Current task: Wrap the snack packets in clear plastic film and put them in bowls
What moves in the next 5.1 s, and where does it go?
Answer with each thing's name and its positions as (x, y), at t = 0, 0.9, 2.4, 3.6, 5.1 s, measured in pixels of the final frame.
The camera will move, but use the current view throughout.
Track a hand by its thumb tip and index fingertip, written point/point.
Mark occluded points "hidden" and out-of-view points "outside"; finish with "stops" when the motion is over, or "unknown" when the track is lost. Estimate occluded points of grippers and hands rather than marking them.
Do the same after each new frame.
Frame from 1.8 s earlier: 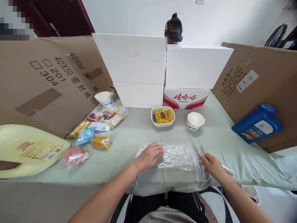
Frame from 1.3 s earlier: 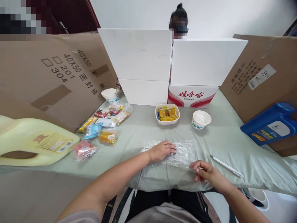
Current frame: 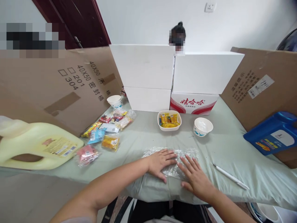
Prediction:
clear plastic film sheet: (175, 162) (171, 161) (178, 171) (176, 163) (178, 166)
left hand: (167, 183)/(177, 163) (143, 158)/(145, 158) (172, 165)/(171, 156) (171, 181)/(180, 179) (174, 152)/(176, 147)
right hand: (183, 181)/(178, 166) (196, 167)/(194, 168) (200, 194)/(194, 183) (175, 150)/(175, 144) (188, 191)/(178, 180)

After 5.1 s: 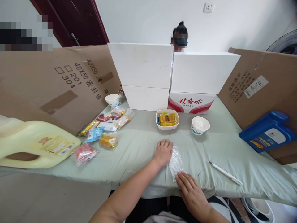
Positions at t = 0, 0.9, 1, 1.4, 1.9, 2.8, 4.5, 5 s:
clear plastic film sheet: (175, 164) (169, 162) (169, 161) (169, 159) (168, 160) (174, 163) hidden hidden
clear plastic film sheet: (128, 116) (128, 116) (128, 116) (128, 116) (128, 116) (128, 116) (125, 121) (166, 149)
yellow snack packet: (123, 120) (123, 120) (123, 120) (123, 120) (123, 120) (123, 120) (123, 125) (165, 149)
left hand: (171, 150)/(173, 145) (166, 162)/(171, 148) (164, 161)/(168, 146) (168, 159)/(172, 152) (162, 153)/(164, 149) (161, 152)/(162, 150) (131, 115)/(130, 114) (157, 147)/(160, 141)
right hand: (185, 187)/(175, 177) (172, 159)/(169, 158) (171, 155)/(169, 154) (172, 154)/(170, 152) (166, 171)/(165, 154) (180, 162)/(175, 161) (188, 171)/(188, 169) (196, 169)/(193, 168)

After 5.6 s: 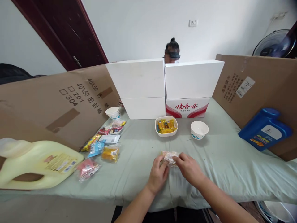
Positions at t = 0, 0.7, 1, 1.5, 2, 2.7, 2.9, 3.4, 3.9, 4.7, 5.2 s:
clear plastic film sheet: (169, 159) (168, 158) (166, 161) (178, 165) (181, 178) (174, 179) (173, 169) (177, 167) (175, 177) (176, 175) (175, 165)
yellow snack packet: (169, 158) (169, 158) (170, 160) (177, 164) (178, 169) (173, 172) (164, 139) (166, 119) stops
left hand: (167, 166)/(169, 162) (162, 161)/(163, 160) (157, 159)/(154, 160) (169, 169)/(171, 159) (177, 190)/(180, 192) (164, 171)/(169, 166) (159, 143)/(159, 138) (191, 169)/(192, 163) (170, 165)/(169, 157) (160, 210)/(165, 199) (153, 166)/(153, 172)
right hand: (179, 162)/(173, 158) (176, 166)/(176, 151) (180, 161)/(175, 158) (189, 165)/(188, 153) (195, 184)/(194, 187) (186, 181)/(187, 160) (186, 180)/(186, 161) (186, 179)/(186, 161) (178, 170)/(174, 171) (196, 202)/(190, 180) (202, 176)/(199, 173)

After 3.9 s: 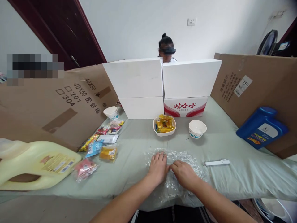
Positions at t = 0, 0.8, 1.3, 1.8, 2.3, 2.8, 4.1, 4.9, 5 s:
clear plastic film sheet: (173, 176) (174, 175) (173, 164) (172, 163) (172, 165) (169, 165) (172, 168) stops
left hand: (168, 165)/(167, 156) (157, 209)/(163, 198) (150, 166)/(151, 172) (150, 156)/(151, 152) (154, 156)/(156, 153) (156, 164)/(156, 151) (148, 163)/(150, 162) (169, 173)/(167, 159) (168, 174)/(165, 159)
right hand: (175, 169)/(171, 170) (194, 201)/(187, 179) (200, 175)/(197, 172) (193, 159)/(194, 153) (187, 160)/(188, 153) (177, 168)/(182, 153) (194, 165)/(193, 161) (171, 181)/(172, 162) (177, 181)/(179, 160)

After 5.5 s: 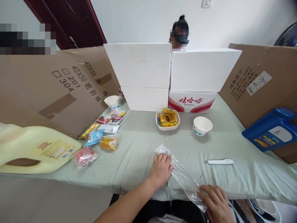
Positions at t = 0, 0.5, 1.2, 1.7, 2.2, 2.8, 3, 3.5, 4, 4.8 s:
clear plastic film sheet: (182, 177) (172, 166) (166, 162) (166, 162) (172, 163) (176, 171) (175, 174) (174, 164) (173, 162) (171, 161)
left hand: (171, 165)/(172, 158) (172, 179)/(179, 172) (168, 178)/(173, 174) (167, 173)/(169, 173) (166, 166)/(167, 166) (176, 165)/(179, 157) (173, 164)/(176, 160) (168, 172)/(171, 161) (170, 171)/(174, 170) (169, 170)/(171, 171)
right hand: (208, 201)/(197, 194) (184, 173)/(180, 176) (168, 154)/(167, 151) (166, 153)/(167, 154) (175, 150)/(175, 147) (180, 191)/(172, 180) (183, 187)/(174, 178) (178, 166)/(176, 166) (176, 159)/(176, 154) (172, 169)/(167, 158)

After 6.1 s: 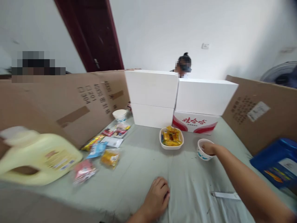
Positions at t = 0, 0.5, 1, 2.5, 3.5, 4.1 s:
orange-yellow cake packet: (110, 159) (110, 159) (116, 159) (178, 194) (174, 193) (176, 189)
clear plastic film sheet: (111, 160) (111, 160) (117, 161) (178, 197) (173, 215) (173, 215)
left hand: (167, 194)/(170, 194) (152, 186)/(158, 179) (112, 167)/(120, 153) (169, 186)/(169, 185) outside (172, 200)/(176, 184)
right hand: (202, 139)/(203, 136) (198, 167)/(196, 162) (214, 206)/(209, 199) (208, 200)/(203, 188) (217, 222)/(205, 221) (190, 209)/(186, 208)

